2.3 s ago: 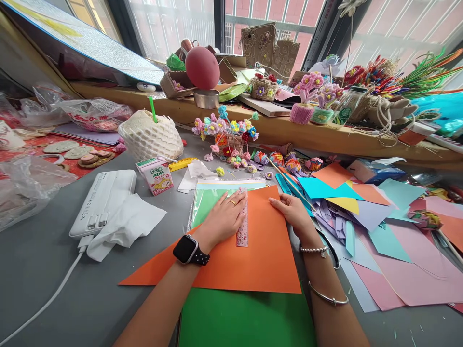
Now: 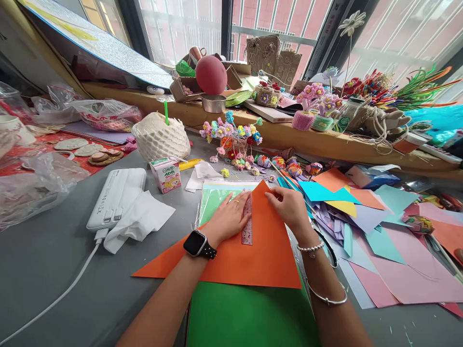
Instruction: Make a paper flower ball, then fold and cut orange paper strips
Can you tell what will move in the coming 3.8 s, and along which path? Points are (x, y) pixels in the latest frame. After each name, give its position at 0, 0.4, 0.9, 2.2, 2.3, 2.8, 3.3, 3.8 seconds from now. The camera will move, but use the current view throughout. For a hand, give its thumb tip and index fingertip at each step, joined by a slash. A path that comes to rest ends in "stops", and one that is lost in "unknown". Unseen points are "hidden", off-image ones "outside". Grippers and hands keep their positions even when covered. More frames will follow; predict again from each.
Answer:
right hand: (268, 193)/(266, 198) (261, 193)/(260, 199) (261, 195)/(260, 200) (266, 193)/(266, 198) (266, 193)/(266, 198) (259, 194)/(259, 201) (267, 208)/(271, 206) (264, 215)/(263, 223)

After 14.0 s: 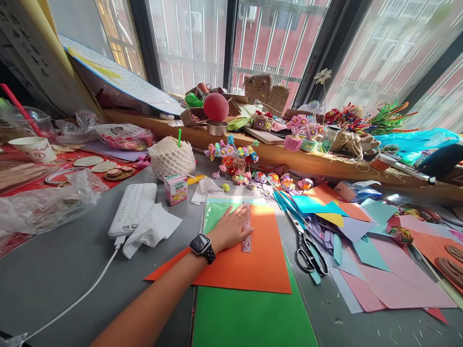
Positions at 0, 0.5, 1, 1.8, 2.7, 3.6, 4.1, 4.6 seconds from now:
left hand: (253, 229)/(253, 210) (252, 229)/(253, 209) (253, 230)/(251, 206) (256, 238)/(251, 206) (249, 235)/(251, 208) stops

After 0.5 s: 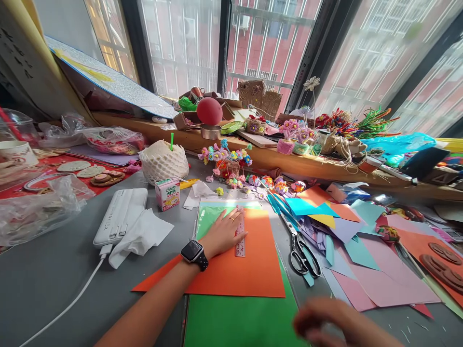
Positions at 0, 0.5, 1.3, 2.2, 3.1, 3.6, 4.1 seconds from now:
left hand: (247, 233)/(247, 212) (248, 234)/(245, 209) (250, 242)/(246, 210) (244, 239)/(246, 212) stops
right hand: (292, 279)/(286, 275) (257, 211)/(261, 207) (262, 221)/(262, 221) (262, 221)/(263, 221) (261, 223)/(261, 226) (263, 228)/(265, 234) (256, 230)/(256, 238)

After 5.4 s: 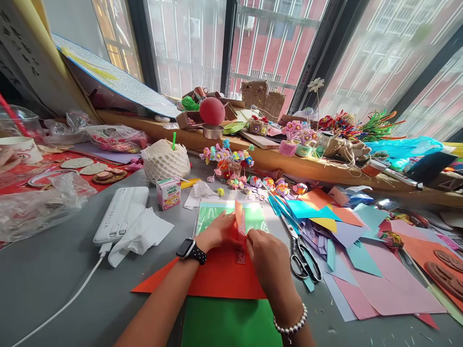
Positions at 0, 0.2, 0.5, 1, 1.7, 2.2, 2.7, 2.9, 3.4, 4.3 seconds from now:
large orange paper sheet: (233, 270) (235, 271) (236, 270) (234, 270) (232, 270) (235, 269) (237, 267) (236, 262) (232, 251) (233, 252)
small pink patterned ruler: (241, 241) (241, 241) (241, 241) (241, 241) (241, 241) (241, 241) (242, 239) (242, 231) (242, 260) (243, 263)
right hand: (252, 239)/(250, 248) (257, 243)/(257, 246) (272, 252)/(273, 260) (262, 249)/(261, 258) (253, 254)/(250, 267) (265, 258)/(262, 271) (273, 257)/(275, 266) (272, 251)/(272, 256) (271, 252)/(271, 252) (273, 248)/(270, 253)

